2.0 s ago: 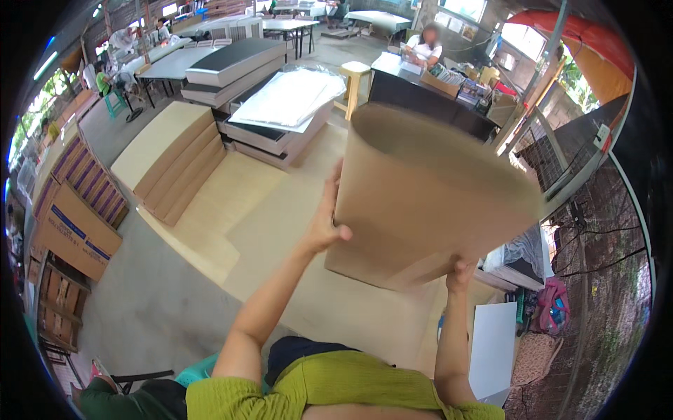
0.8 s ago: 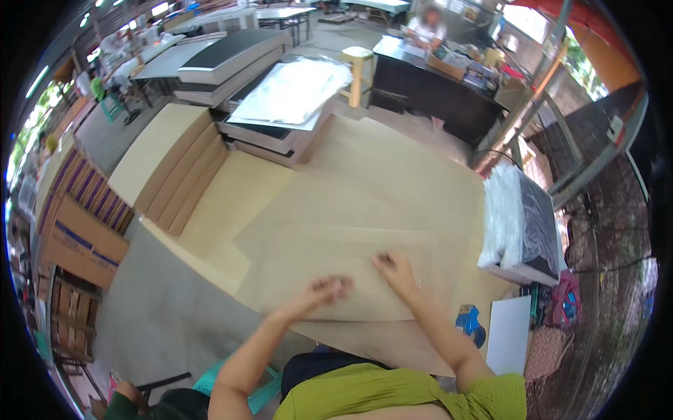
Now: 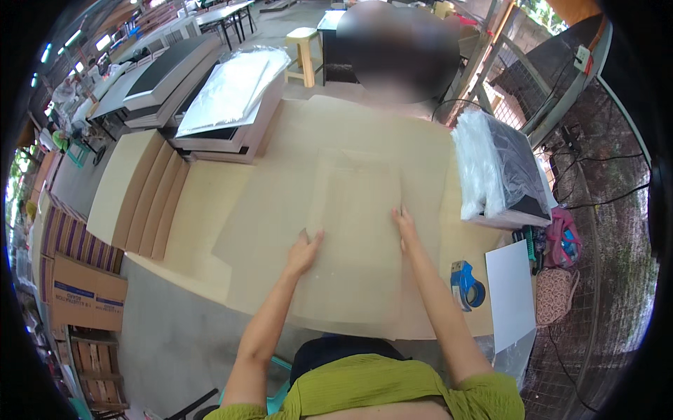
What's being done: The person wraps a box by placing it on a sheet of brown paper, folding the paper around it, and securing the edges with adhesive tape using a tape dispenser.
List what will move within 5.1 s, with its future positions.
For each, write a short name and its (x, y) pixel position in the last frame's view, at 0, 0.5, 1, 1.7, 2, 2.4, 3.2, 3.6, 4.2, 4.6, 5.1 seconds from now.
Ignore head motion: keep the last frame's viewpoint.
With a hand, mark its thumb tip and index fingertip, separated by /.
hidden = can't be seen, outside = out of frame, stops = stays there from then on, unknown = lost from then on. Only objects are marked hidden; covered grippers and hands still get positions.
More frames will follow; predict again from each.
box wrapped in brown paper: (357, 236) (359, 240) (355, 235) (359, 228) (357, 225) (359, 230) (357, 225) (358, 222) (355, 235) (354, 232) (357, 227)
left hand: (323, 232)/(303, 230) (400, 337)/(391, 315) (374, 287)/(361, 279) (380, 273)/(382, 254) (384, 268)/(398, 247) (385, 277)/(404, 263) unknown
right hand: (391, 208)/(400, 203) (418, 262)/(404, 232) (405, 284)/(382, 246) (387, 275)/(387, 244) (388, 274)/(410, 243) (385, 288)/(409, 275) (399, 273)/(389, 275) (382, 278)/(374, 274) (337, 329)/(337, 320) (322, 310)/(330, 307) (341, 297)/(361, 294)

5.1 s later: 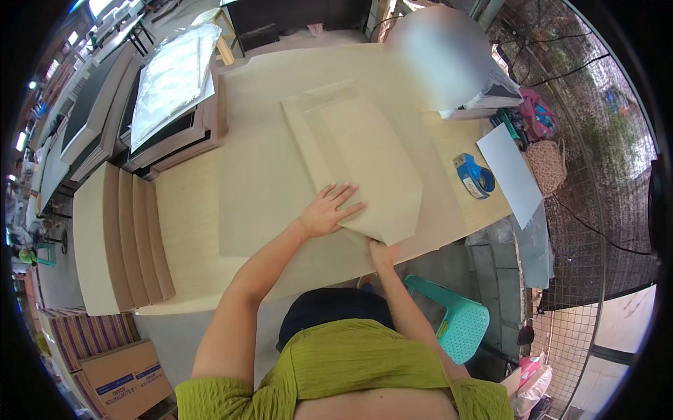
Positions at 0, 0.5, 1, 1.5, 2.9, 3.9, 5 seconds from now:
left hand: (343, 228)/(366, 204) (337, 231)/(365, 204) (341, 230)/(366, 202) (340, 225)/(361, 200) (332, 223)/(342, 195) (340, 225)/(348, 194) (351, 223)/(364, 202)
right hand: (365, 235)/(382, 224) (374, 218)/(384, 208) (384, 224)/(392, 213) (370, 263)/(381, 242) (405, 187)/(401, 163) (340, 266)/(352, 232) (362, 214)/(360, 223)

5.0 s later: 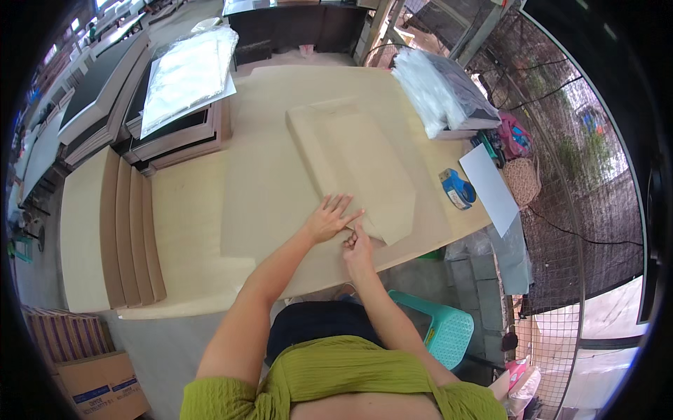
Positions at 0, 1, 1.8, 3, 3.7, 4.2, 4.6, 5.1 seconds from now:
left hand: (348, 230)/(362, 210) (375, 199)/(359, 170) (367, 221)/(357, 184) (346, 228)/(345, 192) (348, 224)/(350, 189) (377, 260)/(366, 227) (398, 272)/(394, 242) (372, 254)/(359, 222)
right hand: (359, 221)/(357, 229) (361, 171)/(357, 148) (382, 213)/(368, 175) (384, 211)/(371, 175) (371, 217)/(361, 180) (372, 215)/(361, 178) (371, 215)/(362, 177) (405, 228)/(395, 214)

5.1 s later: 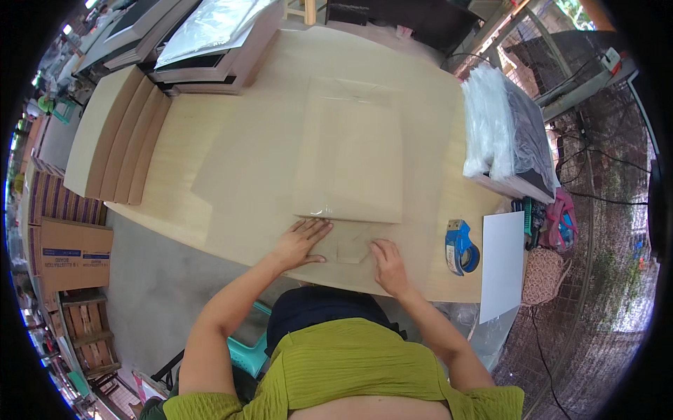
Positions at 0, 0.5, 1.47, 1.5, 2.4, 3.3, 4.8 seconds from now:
box wrapped in brown paper: (350, 153) (350, 151) (349, 153) (351, 155) (342, 203) (349, 181) (340, 171)
left hand: (325, 262)/(330, 224) (327, 252)/(330, 222) (299, 217)/(312, 183) (298, 218)/(312, 183) (319, 254)/(319, 247) (317, 242)/(312, 238) (315, 222)/(262, 205)
right hand: (377, 257)/(373, 237) (378, 244)/(376, 225) (389, 205)/(388, 205) (393, 205)/(393, 204) (372, 255)/(374, 256) (370, 256)/(370, 230) (321, 254)/(314, 209)

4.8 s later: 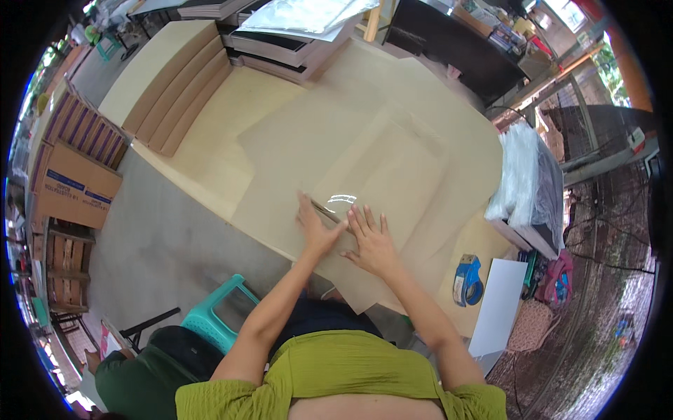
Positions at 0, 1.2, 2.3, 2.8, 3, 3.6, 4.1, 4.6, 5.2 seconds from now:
box wrapped in brown paper: (384, 184) (383, 188) (384, 181) (379, 185) (381, 188) (383, 175) (384, 175) (385, 175) (436, 179)
blue tape dispenser: (468, 281) (456, 256) (394, 232) (414, 238) (439, 259) (399, 218) (332, 178) (450, 259) (450, 263)
left hand: (348, 224)/(301, 195) (347, 217)/(319, 211) (348, 216)/(321, 210) (360, 211)/(354, 189) (371, 213)/(367, 191) (335, 216)/(327, 194) (325, 222)/(319, 183) (315, 169)/(324, 168) (336, 131)/(353, 129)
right hand: (345, 256)/(352, 212) (448, 273)/(467, 243) (398, 238)/(381, 212) (410, 241)/(404, 227) (433, 261)/(432, 254) (398, 236)/(409, 206) (337, 207)/(346, 173) (435, 267)/(456, 255) (498, 253)/(489, 223)

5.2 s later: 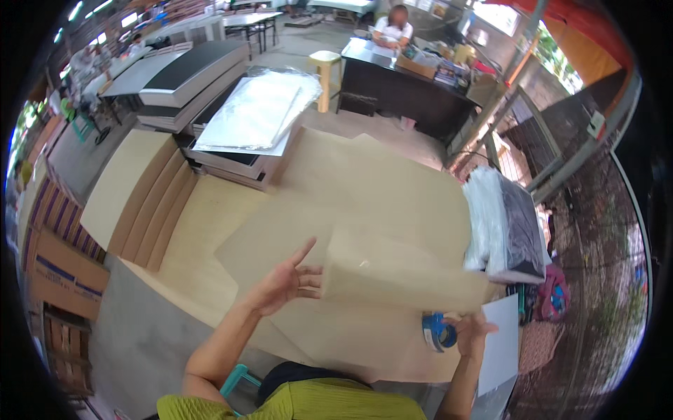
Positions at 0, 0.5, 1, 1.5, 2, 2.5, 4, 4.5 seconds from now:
box wrapped in brown paper: (400, 273) (404, 213) (260, 219) (139, 182) (162, 183) (142, 187) (139, 173) (138, 181)
left hand: (299, 264)/(316, 242) (345, 246)/(324, 213) (168, 212)/(181, 204) (98, 138)/(109, 139) (62, 202)/(81, 191) (73, 219)/(90, 210) (71, 217)/(91, 205) (90, 226)/(101, 214)
right hand: (474, 315)/(463, 286) (438, 246)/(439, 229) (323, 233)/(316, 218) (135, 163)/(150, 150) (172, 131)/(183, 130) (194, 115)/(191, 123) (176, 126)/(190, 122) (197, 323)/(201, 320)

